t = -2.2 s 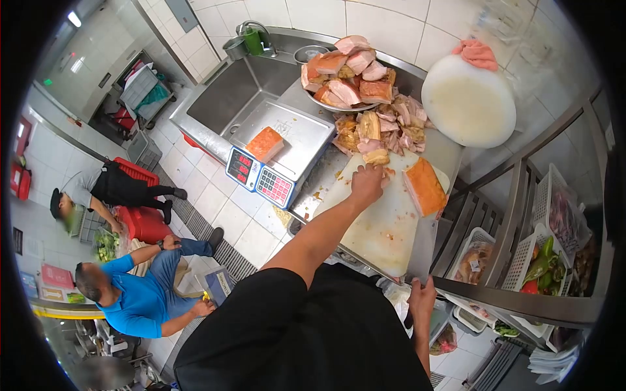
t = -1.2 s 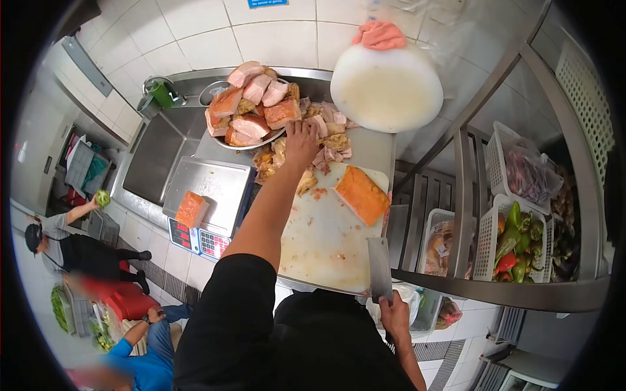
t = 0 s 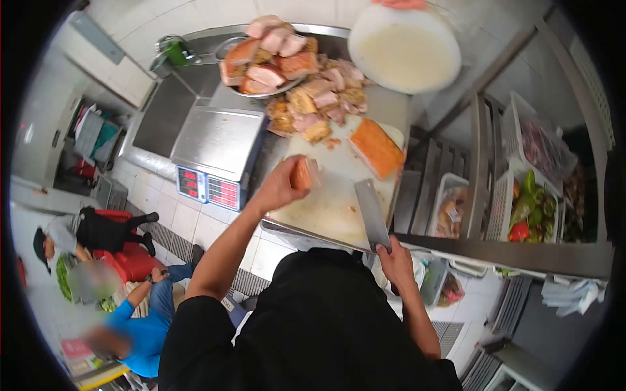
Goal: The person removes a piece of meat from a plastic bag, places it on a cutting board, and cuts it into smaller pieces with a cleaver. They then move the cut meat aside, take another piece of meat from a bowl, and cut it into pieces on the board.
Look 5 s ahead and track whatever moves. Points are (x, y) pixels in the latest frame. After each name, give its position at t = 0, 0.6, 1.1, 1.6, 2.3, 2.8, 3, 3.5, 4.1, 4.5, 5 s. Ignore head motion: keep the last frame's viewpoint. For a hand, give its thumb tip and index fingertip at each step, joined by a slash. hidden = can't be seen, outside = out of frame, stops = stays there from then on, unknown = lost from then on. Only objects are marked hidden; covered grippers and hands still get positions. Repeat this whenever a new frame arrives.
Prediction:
steel cleaver: (373, 216) (371, 213) (374, 212) (348, 215) (339, 201) (331, 181) (353, 174) (380, 217) (374, 214) stops
small pork belly block: (304, 174) (330, 203) (324, 206) (327, 206) (329, 205) (326, 210) (330, 214) (225, 152) (210, 153) (214, 147) (246, 119)
thin pork sliver: hidden hidden hidden hidden hidden (324, 175) (326, 180) (326, 180) (302, 98) hidden hidden
left hand: (307, 189)/(304, 156) (318, 215)/(328, 190) (324, 199)/(320, 184) (327, 194)/(321, 184) (325, 195)/(321, 188) (326, 212)/(313, 190) (330, 224)/(334, 198) (220, 136)/(213, 135) (310, 117)/(309, 103) (236, 149)/(225, 136) (253, 130)/(237, 106)
right hand: (380, 244)/(385, 238) (380, 240)/(384, 239) (384, 245)/(388, 242) (364, 251)/(366, 246) (355, 239)/(358, 232) (356, 212)/(357, 206) (370, 203)/(371, 198) (387, 243)/(390, 241) (382, 238)/(384, 233) stops

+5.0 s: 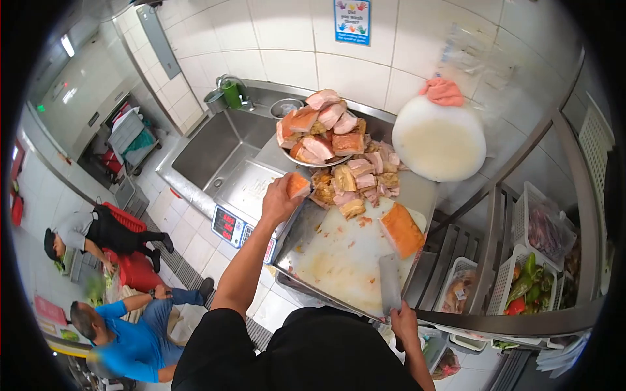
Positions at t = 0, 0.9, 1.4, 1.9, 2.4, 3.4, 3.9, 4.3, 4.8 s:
steel cleaver: (390, 285) (393, 287) (392, 287) (393, 287) (394, 288) (420, 291) (401, 274) (368, 279) (365, 276)
small pork belly block: (297, 186) (321, 134) (315, 144) (306, 103) (310, 107) stops
large orange-skinned pork belly slab: (402, 231) (402, 231) (402, 231) (402, 231) (402, 231) (369, 262) stops
left hand: (301, 197)/(290, 171) (331, 147)/(348, 130) (342, 153)/(336, 132) (302, 101)/(304, 91) (298, 101)/(299, 88) (397, 254)/(395, 252) (345, 268)/(341, 247) (344, 268)/(339, 248) (351, 260)/(346, 246)
right hand: (393, 307)/(397, 303) (395, 308)/(396, 307) (394, 309)/(395, 306) (393, 310)/(395, 308) (393, 309)/(397, 308) (414, 313)/(416, 313) (406, 299)/(410, 294) (378, 304)/(384, 299) (376, 302)/(382, 301)

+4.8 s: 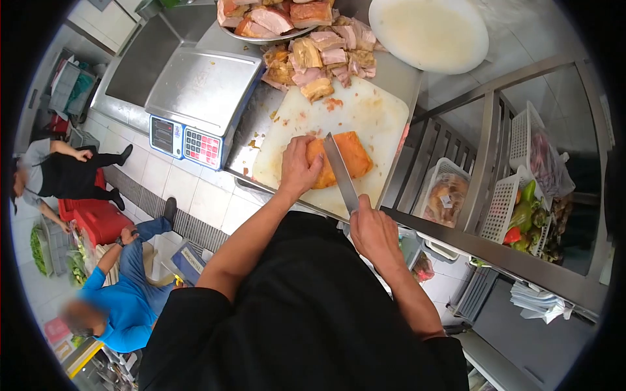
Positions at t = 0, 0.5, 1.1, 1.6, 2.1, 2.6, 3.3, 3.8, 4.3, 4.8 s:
steel cleaver: (341, 175) (325, 143) (328, 156) (332, 162) (347, 189) (358, 197) (358, 194) (367, 161) (335, 176) (326, 168)
large orange-skinned pork belly slab: (339, 159) (341, 159) (343, 158) (342, 154) (367, 125) stops
thick oblong pork belly portion: hidden hidden hidden hidden (318, 162) (216, 82) (197, 94) (272, 124) (304, 165) (304, 167)
left hand: (320, 154)/(312, 135) (319, 153)/(311, 137) (319, 152)/(312, 137) (318, 152)/(312, 137) (325, 162)/(307, 130) (218, 86)/(206, 61) (185, 44)/(176, 33) (270, 110)/(273, 97) (303, 157)/(302, 144) (306, 157)/(303, 142)
right hand: (357, 210)/(365, 208) (343, 171)/(347, 168) (342, 194)/(345, 189) (344, 195)/(346, 189) (364, 225)/(370, 223) (368, 224)/(374, 220) (367, 220)/(373, 213) (378, 188)/(383, 182) (351, 209)/(354, 207) (345, 203)/(347, 201)

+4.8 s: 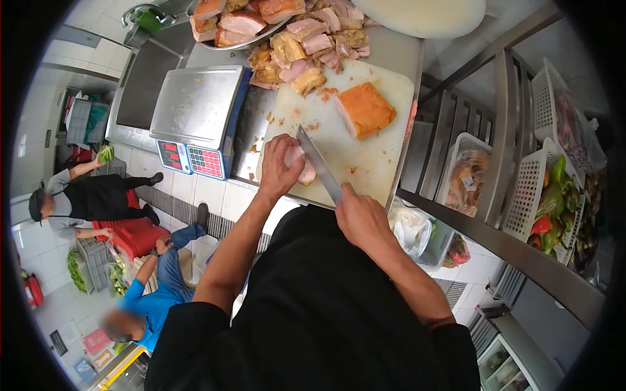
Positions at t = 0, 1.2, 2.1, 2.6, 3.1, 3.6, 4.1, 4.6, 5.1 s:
steel cleaver: (320, 166) (357, 123) (378, 181) (379, 180) (370, 176) (368, 179) stops
thick oblong pork belly portion: (301, 166) (306, 152) (188, 113) (188, 113) (194, 106) (259, 10) (271, 9) (259, 3) (276, 11)
small pink pork trimming: hidden (338, 128) (340, 127) (310, 119) hidden hidden hidden hidden hidden
left hand: (302, 156)/(297, 141) (293, 132)/(279, 127) (334, 134)/(316, 96) (315, 123)/(310, 115) (197, 119)/(177, 106) (252, 24)/outside (255, 16)/outside (266, 10)/(241, 6) (289, 24)/(266, 1)
right hand: (344, 201)/(348, 198) (371, 161)/(376, 155) (385, 211)/(391, 206) (385, 209)/(391, 203) (379, 203)/(384, 195) (374, 206)/(381, 203) stops

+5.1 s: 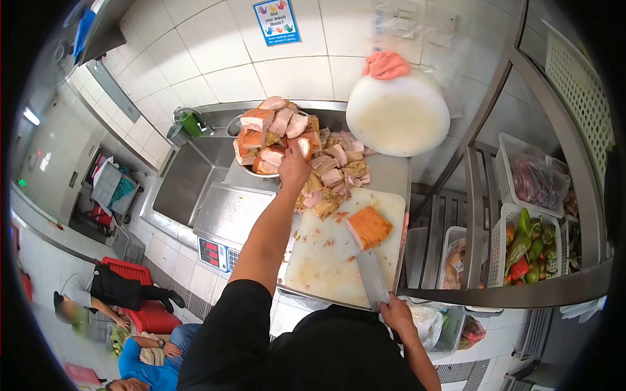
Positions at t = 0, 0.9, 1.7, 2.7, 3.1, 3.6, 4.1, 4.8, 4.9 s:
steel cleaver: (373, 280) (372, 280) (401, 279) (389, 278) (390, 277) (387, 278) (380, 282) (375, 275) (361, 272)
large orange-skinned pork belly slab: (368, 228) (368, 228) (339, 232) (222, 228) (231, 224) (309, 250) (333, 256) (331, 266) (332, 266)
left hand: (310, 161)/(294, 141) (288, 148)/(296, 128) (338, 249)/(340, 214) (317, 244)/(315, 231) (250, 233)/(233, 196) (308, 267)/(308, 229) (302, 258)/(300, 242) (318, 272)/(314, 264) (319, 274)/(314, 266)
right hand: (380, 300)/(387, 296) (380, 301)/(387, 295) (403, 301)/(406, 298) (394, 298)/(399, 292) (395, 299)/(400, 291) (392, 300)/(398, 294) (386, 306)/(393, 298) (384, 298)/(388, 294) (374, 299)/(377, 293)

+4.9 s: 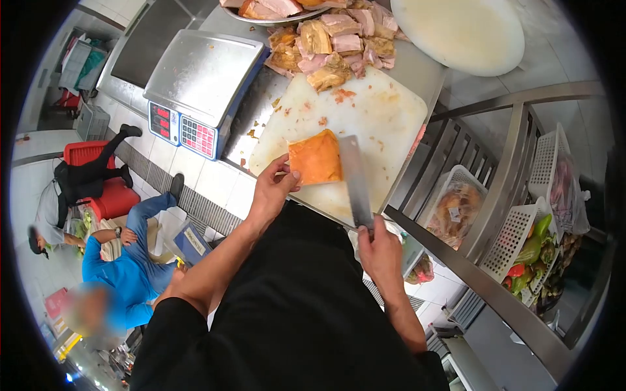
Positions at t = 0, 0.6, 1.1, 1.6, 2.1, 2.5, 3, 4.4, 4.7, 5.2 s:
steel cleaver: (356, 183) (331, 183) (342, 181) (405, 186) (353, 181) (343, 182) (339, 185) (338, 179) (332, 165) (333, 171)
large orange-skinned pork belly slab: (316, 158) (316, 160) (314, 158) (331, 122) (325, 164) (328, 163) (330, 162) (334, 162) stops
left hand: (298, 169)/(292, 154) (300, 176)/(294, 160) (306, 180)/(292, 147) (342, 108)/(336, 95) (309, 168)/(308, 139) (310, 170)/(305, 140) (310, 168)/(306, 140) (323, 153)/(315, 136) stops
right hand: (363, 226)/(368, 218) (343, 227)/(348, 216) (351, 224)/(356, 218) (397, 225)/(403, 220) (360, 226)/(365, 220) (351, 228)/(357, 220) (349, 229)/(354, 219) (348, 225)/(356, 219) (345, 212)/(352, 208) (345, 214)/(355, 208)

